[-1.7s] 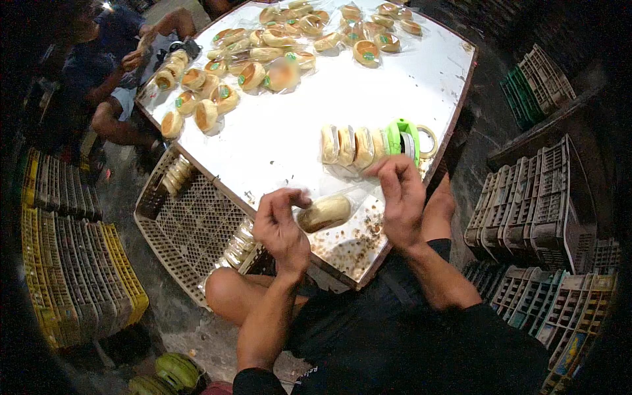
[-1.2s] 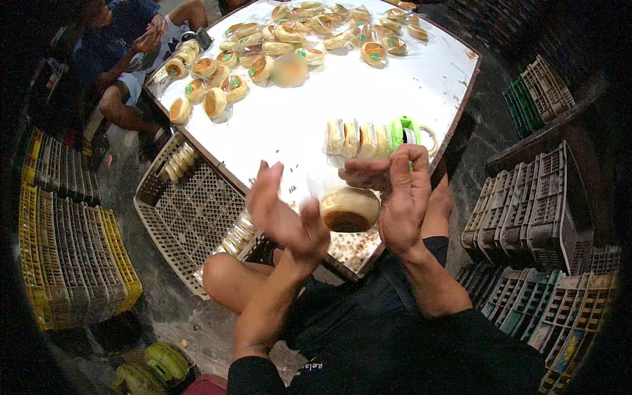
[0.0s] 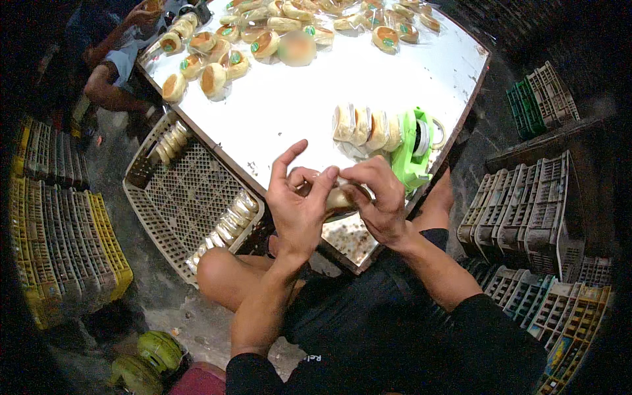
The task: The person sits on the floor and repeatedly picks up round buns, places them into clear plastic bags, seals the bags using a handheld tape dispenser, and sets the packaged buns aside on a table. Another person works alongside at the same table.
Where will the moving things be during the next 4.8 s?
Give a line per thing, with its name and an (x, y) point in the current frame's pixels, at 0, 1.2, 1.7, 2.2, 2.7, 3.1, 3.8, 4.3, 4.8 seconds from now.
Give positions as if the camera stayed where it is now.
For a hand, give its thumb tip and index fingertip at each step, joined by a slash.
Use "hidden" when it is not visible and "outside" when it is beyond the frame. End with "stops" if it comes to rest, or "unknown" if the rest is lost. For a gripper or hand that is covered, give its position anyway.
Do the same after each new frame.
bagged round bun: (339, 199) (338, 183) (338, 171) (329, 118) (328, 121) stops
bagged round bun: (296, 47) (296, 47) (296, 47) (296, 47) (282, 103) (344, 173) (338, 192) (338, 197) (334, 191)
left hand: (332, 176)/(302, 146) (318, 156)/(302, 154) (326, 146)/(305, 129) (320, 110)/(321, 110) (242, 113)/(245, 113) (301, 136)/(313, 143) (331, 158)/(330, 159) (340, 177)/(322, 147) (316, 167)/(298, 158)
right hand: (345, 189)/(348, 176) (401, 191)/(396, 196) (348, 165)/(349, 149) (313, 65)/(332, 67) (291, 101)/(311, 74) (380, 127)/(374, 129) (337, 179)/(334, 160) (348, 174)/(350, 164) (420, 169)/(423, 166)

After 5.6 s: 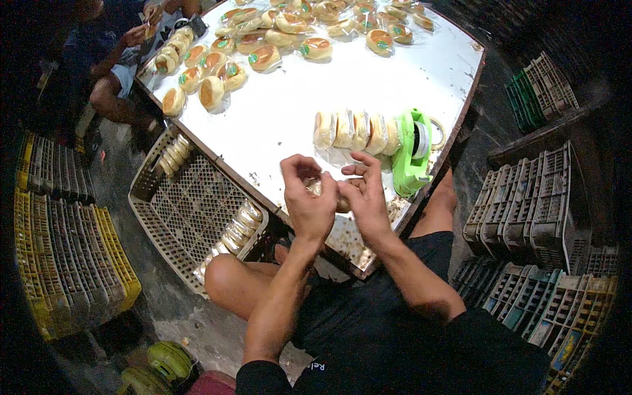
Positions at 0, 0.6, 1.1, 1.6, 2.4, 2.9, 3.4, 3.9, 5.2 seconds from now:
bagged round bun: (328, 195) (305, 134) stops
bagged round bun: (316, 48) (316, 48) (296, 47) (331, 203) (350, 207) (333, 208) (335, 214) (326, 195) (263, 133)
left hand: (326, 174)/(310, 161) (303, 124)/(289, 126) (252, 124)/(244, 122) (277, 183)/(280, 186) (338, 172)/(336, 172) (319, 180)/(316, 168) (328, 186)/(295, 158) (307, 177)/(288, 176) (278, 131)/(268, 125)
right hand: (341, 181)/(346, 166) (335, 64)/(343, 68) (290, 50)/(316, 25) (360, 206)/(368, 202) (368, 157)/(369, 147) (334, 190)/(333, 172) (344, 195)/(344, 185) (413, 155)/(420, 146) (299, 131)/(294, 120)

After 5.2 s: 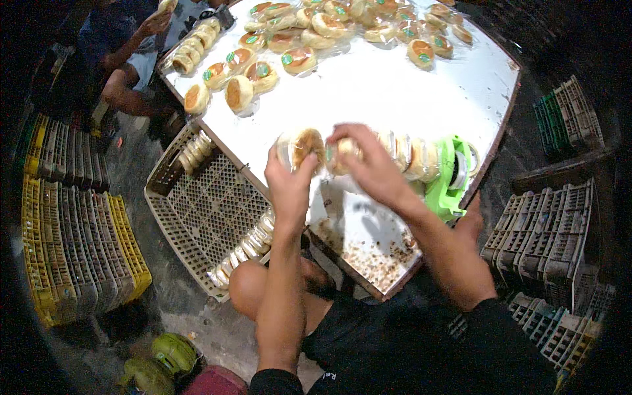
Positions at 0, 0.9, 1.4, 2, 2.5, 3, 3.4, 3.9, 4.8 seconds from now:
bagged round bun: (301, 150) (323, 159) stops
bagged round bun: (239, 94) (290, 121) (369, 230) (393, 266) (378, 255) (365, 256) (371, 240) (372, 233) (356, 226)
left hand: (319, 151)/(307, 140) (229, 164)/(233, 155) (336, 206)/(335, 195) (343, 203)/(351, 214) (364, 211)/(368, 210) (360, 215)/(335, 181) (365, 219)/(329, 182) (347, 211)/(323, 200) (343, 204)/(322, 195)
right hand: (342, 153)/(338, 140) (312, 99)/(312, 95) (414, 189)/(402, 187) (441, 215)/(429, 207) (406, 233)/(410, 210) (372, 224)/(368, 213) (376, 228)/(376, 216) (414, 203)/(429, 182) (366, 216)/(369, 203)

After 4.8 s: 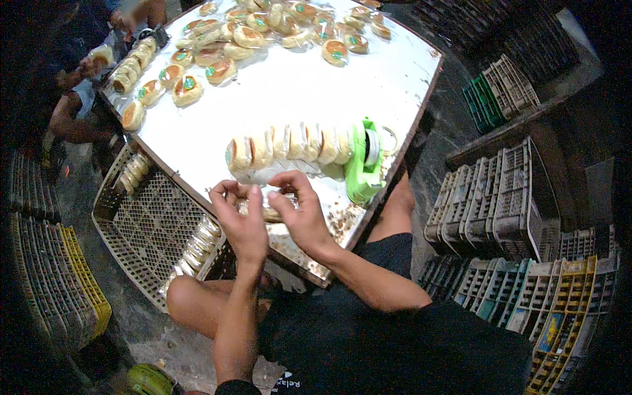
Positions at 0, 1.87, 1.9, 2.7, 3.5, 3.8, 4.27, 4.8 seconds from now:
bagged round bun: (267, 206) (220, 163) stops
bagged round bun: (220, 71) (278, 191) (286, 192) (277, 209) (274, 233) (286, 221) (280, 212) (276, 205)
left hand: (254, 189)/(235, 184) (260, 193)/(256, 198) (261, 194)/(258, 202) (250, 170)/(257, 171) (257, 196)/(212, 162) (271, 206)/(261, 199) (256, 188)/(235, 189) (256, 181)/(239, 177)
right hand: (276, 196)/(277, 185) (321, 188)/(324, 182) (333, 184)/(336, 181) (280, 191)/(286, 162) (271, 203)/(266, 192) (287, 206)/(292, 194) (374, 172)/(380, 172) (319, 203)/(316, 205)

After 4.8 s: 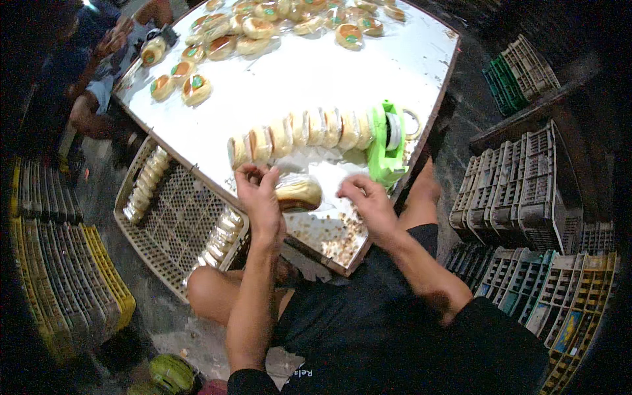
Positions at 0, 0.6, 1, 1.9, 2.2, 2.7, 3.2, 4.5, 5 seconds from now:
bagged round bun: (297, 193) (218, 159) (220, 164) (222, 169) stops
bagged round bun: (196, 89) (196, 89) (192, 91) (284, 194) (315, 219) (298, 223) (278, 223) (309, 202) (293, 215)
left hand: (276, 169)/(258, 165) (206, 151)/(199, 142) (208, 146)/(199, 152) (233, 193)/(249, 178) (247, 173)/(267, 174) (273, 181)/(286, 180) (259, 183)/(222, 156) (289, 174)/(276, 173) (291, 190)/(275, 187)
right hand: (342, 189)/(339, 191) (231, 145)/(233, 127) (195, 84)/(198, 73) (319, 182)/(329, 177) (357, 156)/(351, 157) (322, 215)/(331, 198) (285, 201)/(270, 185) (398, 166)/(401, 171) (308, 196)/(310, 177)

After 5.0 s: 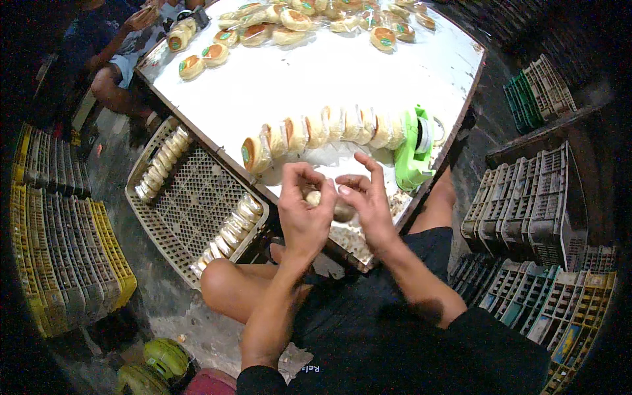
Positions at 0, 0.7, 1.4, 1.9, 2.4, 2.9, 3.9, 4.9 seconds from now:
bagged round bun: (295, 134) (242, 161) (201, 185) (233, 187) stops
bagged round bun: (275, 141) (230, 169) (197, 193) (227, 196) stops
bagged round bun: (262, 150) (298, 133) (192, 199) (221, 204) stops
bagged round bun: (252, 156) (282, 138) (188, 206) (215, 211) stops
bagged round bun: (331, 204) (266, 142) (178, 212) (217, 221) (209, 219) stops
bagged round bun: (288, 36) (288, 36) (288, 36) (288, 36) (285, 37) (285, 176) (347, 191) (355, 212)
bagged round bun: hidden hidden hidden hidden hidden (277, 145) (283, 160) (283, 160)
left hand: (330, 179)/(314, 174) (284, 166)/(256, 116) (196, 219)/(177, 198) (231, 223)/(214, 204) (209, 165)/(184, 142) (295, 142)/(264, 135) (310, 155)/(277, 140) (344, 175)/(306, 141)
right hand: (344, 188)/(346, 170) (314, 148)/(301, 106) (199, 194)/(189, 186) (186, 170)/(173, 137) (268, 68)/(279, 59) (292, 191)/(301, 165) (389, 134)/(381, 134) (356, 185)/(355, 173)

